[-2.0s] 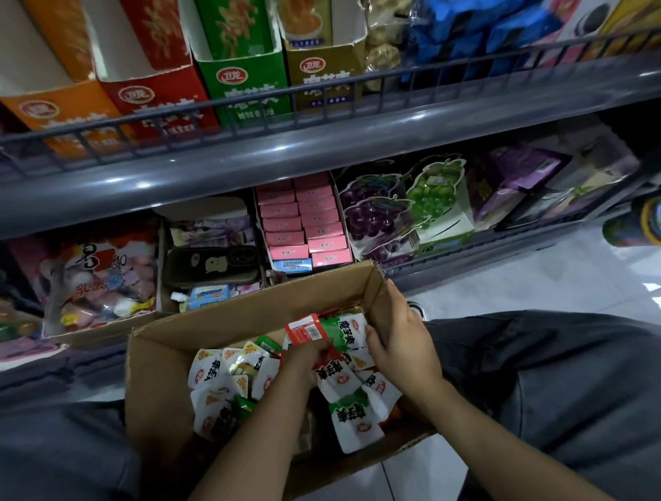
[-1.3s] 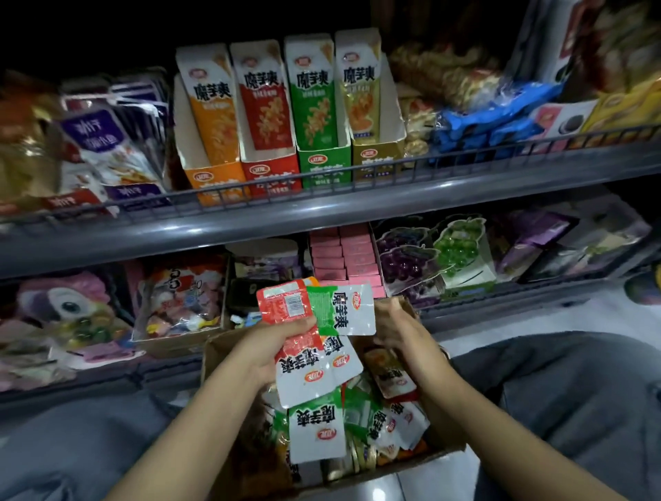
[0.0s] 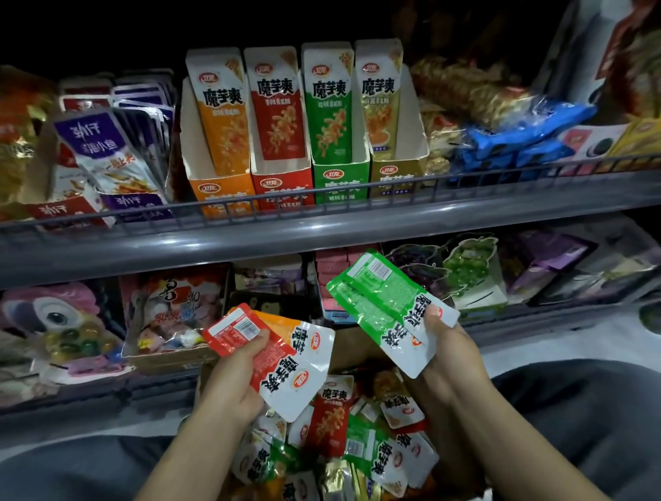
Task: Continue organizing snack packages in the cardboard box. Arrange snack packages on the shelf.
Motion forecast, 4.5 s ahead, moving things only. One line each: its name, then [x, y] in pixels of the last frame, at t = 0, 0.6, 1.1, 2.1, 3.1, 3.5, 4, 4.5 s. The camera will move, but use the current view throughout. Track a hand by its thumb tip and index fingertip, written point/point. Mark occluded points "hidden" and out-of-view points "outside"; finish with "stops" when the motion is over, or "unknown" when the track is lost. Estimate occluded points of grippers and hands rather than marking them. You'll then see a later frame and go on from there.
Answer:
green and white snack packets: [391, 310] [337, 343] [352, 335] [322, 329] [344, 347] [337, 284] [357, 170] [340, 69]
red and white snack packet: [258, 358] [284, 364] [296, 373] [305, 364] [297, 364] [292, 326] [282, 240] [283, 216]
orange and white snack packet: [287, 338] [236, 330] [245, 345] hidden [280, 297] [235, 269] [214, 196] hidden
left hand: [279, 331]/[282, 333] [301, 331]/[293, 327] [310, 334]/[308, 337] [319, 328]/[317, 330] [328, 334]/[321, 323] [317, 284]/[307, 273] [306, 200]/[292, 197] [292, 167]/[291, 163]
right hand: [421, 307]/[409, 303] [367, 324]/[352, 329] [384, 322]/[378, 317] [351, 344]/[327, 332] [346, 341]/[334, 324] [354, 300]/[340, 290] [375, 159]/[373, 154] [333, 40]/[352, 7]

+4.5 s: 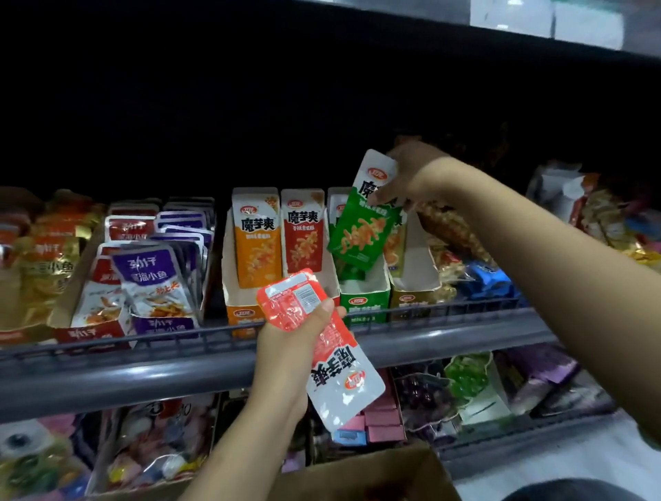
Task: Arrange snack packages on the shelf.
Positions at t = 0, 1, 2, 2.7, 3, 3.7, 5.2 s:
green and white snack packets: [366, 215] [352, 241] stops
red and white snack packet: [321, 349] [320, 355] [283, 295] [324, 211] [313, 214] [309, 236] [307, 249]
orange and white snack packet: hidden hidden [263, 332] [275, 334] [279, 334] [278, 335] [262, 244]
left hand: [332, 303]/[330, 299] [283, 316]/[274, 330] [269, 276]/[267, 272] [273, 290]/[279, 291] [274, 290]/[279, 294] [269, 287]/[278, 291] [288, 321]/[286, 292]
right hand: [366, 199]/[378, 175] [356, 209]/[354, 188] [341, 315]/[324, 294] [330, 147]/[326, 143] [316, 151]/[318, 152] [311, 197]/[312, 181] [263, 201]/[272, 199]

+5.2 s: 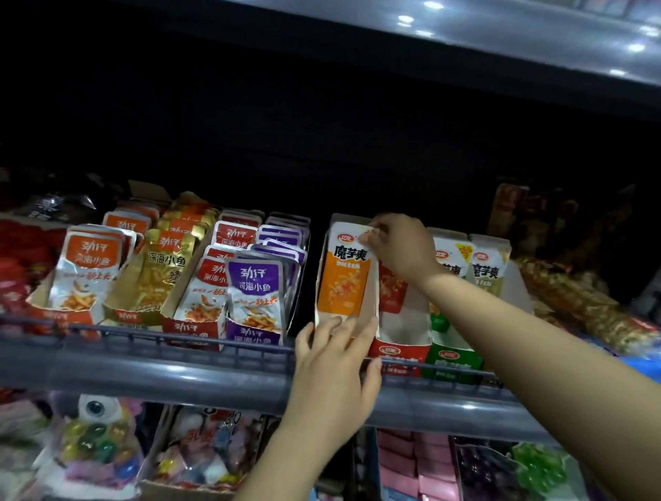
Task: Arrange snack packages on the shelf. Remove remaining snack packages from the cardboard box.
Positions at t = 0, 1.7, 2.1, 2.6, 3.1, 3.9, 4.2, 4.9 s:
left hand: [375, 361]/[371, 328] outside outside outside outside outside outside outside/[346, 492]
right hand: [360, 231]/[367, 229] outside outside outside outside outside outside outside

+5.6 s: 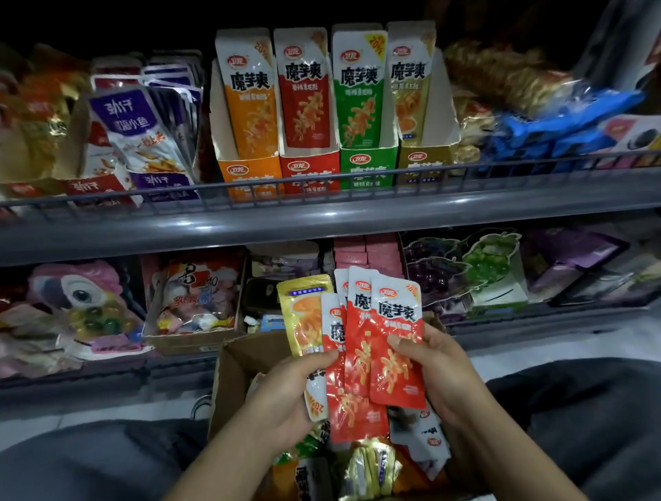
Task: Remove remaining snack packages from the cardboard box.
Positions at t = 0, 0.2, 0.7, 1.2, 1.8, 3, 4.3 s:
gold and white snack packet: [310, 341] [293, 334] [307, 324] [313, 322] [338, 274] [256, 160] [267, 166]
bunch of red snack packets: [380, 346] [375, 349] [365, 351] [378, 334] [404, 283] [306, 90] [309, 102]
left hand: [345, 358]/[356, 351] [330, 333]/[347, 330] [347, 338]/[357, 337] [342, 317]/[348, 314] [384, 285]/[375, 276] [271, 146]/[277, 145] [269, 143]/[281, 150]
right hand: [386, 344]/[382, 326] [384, 351]/[385, 332] [360, 350]/[361, 325] [373, 337]/[369, 304] [401, 291]/[397, 255] [268, 81]/[315, 58] [308, 101]/[295, 45]

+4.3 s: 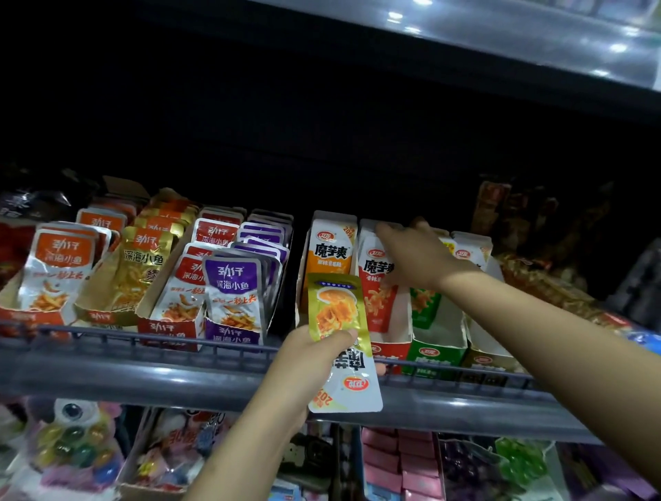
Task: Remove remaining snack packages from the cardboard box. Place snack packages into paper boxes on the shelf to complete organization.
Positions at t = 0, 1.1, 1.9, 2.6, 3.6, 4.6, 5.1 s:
gold and white snack packet: [342, 343] [354, 352] [488, 262] [461, 286] [464, 279] stops
left hand: [356, 331]/[362, 335] [367, 364]/[374, 340] [519, 218]/[513, 198] [478, 252]/[482, 237] outside outside outside
right hand: [380, 279]/[378, 235] [410, 288]/[409, 256] [513, 373]/[507, 338] [503, 398]/[499, 346] outside outside outside

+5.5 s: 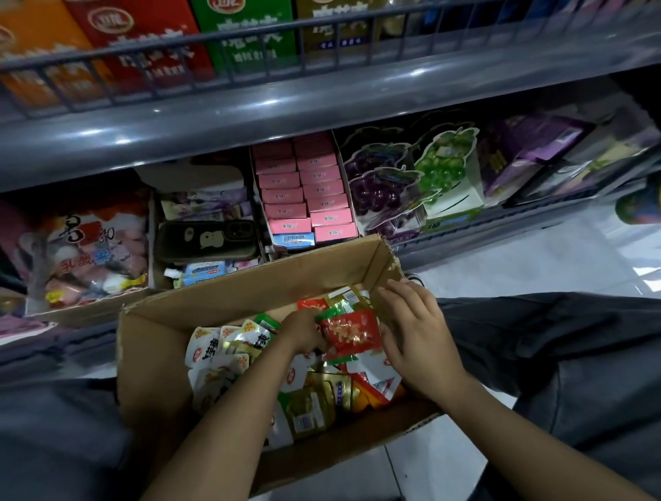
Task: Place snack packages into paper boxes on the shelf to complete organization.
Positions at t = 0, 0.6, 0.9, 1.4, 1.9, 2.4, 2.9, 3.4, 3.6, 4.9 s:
orange and white snack packet: hidden [314, 349] [306, 337] [316, 331] [368, 239] [273, 46] outside outside outside outside
bunch of red and green snack packets: [339, 337] [296, 309] [262, 297] [219, 284] [177, 283] [78, 61] [18, 13] outside outside outside
left hand: [330, 352]/[329, 323] [300, 322]/[292, 307] [267, 322]/[265, 293] [225, 292]/[233, 270] [211, 314]/[211, 255] [118, 38]/[93, 14] [70, 14]/outside outside outside outside
right hand: [381, 324]/[380, 289] [383, 323]/[379, 288] [365, 304]/[364, 269] [321, 321]/[331, 309] [371, 257]/[365, 214] [250, 7]/[283, 1] outside outside outside outside

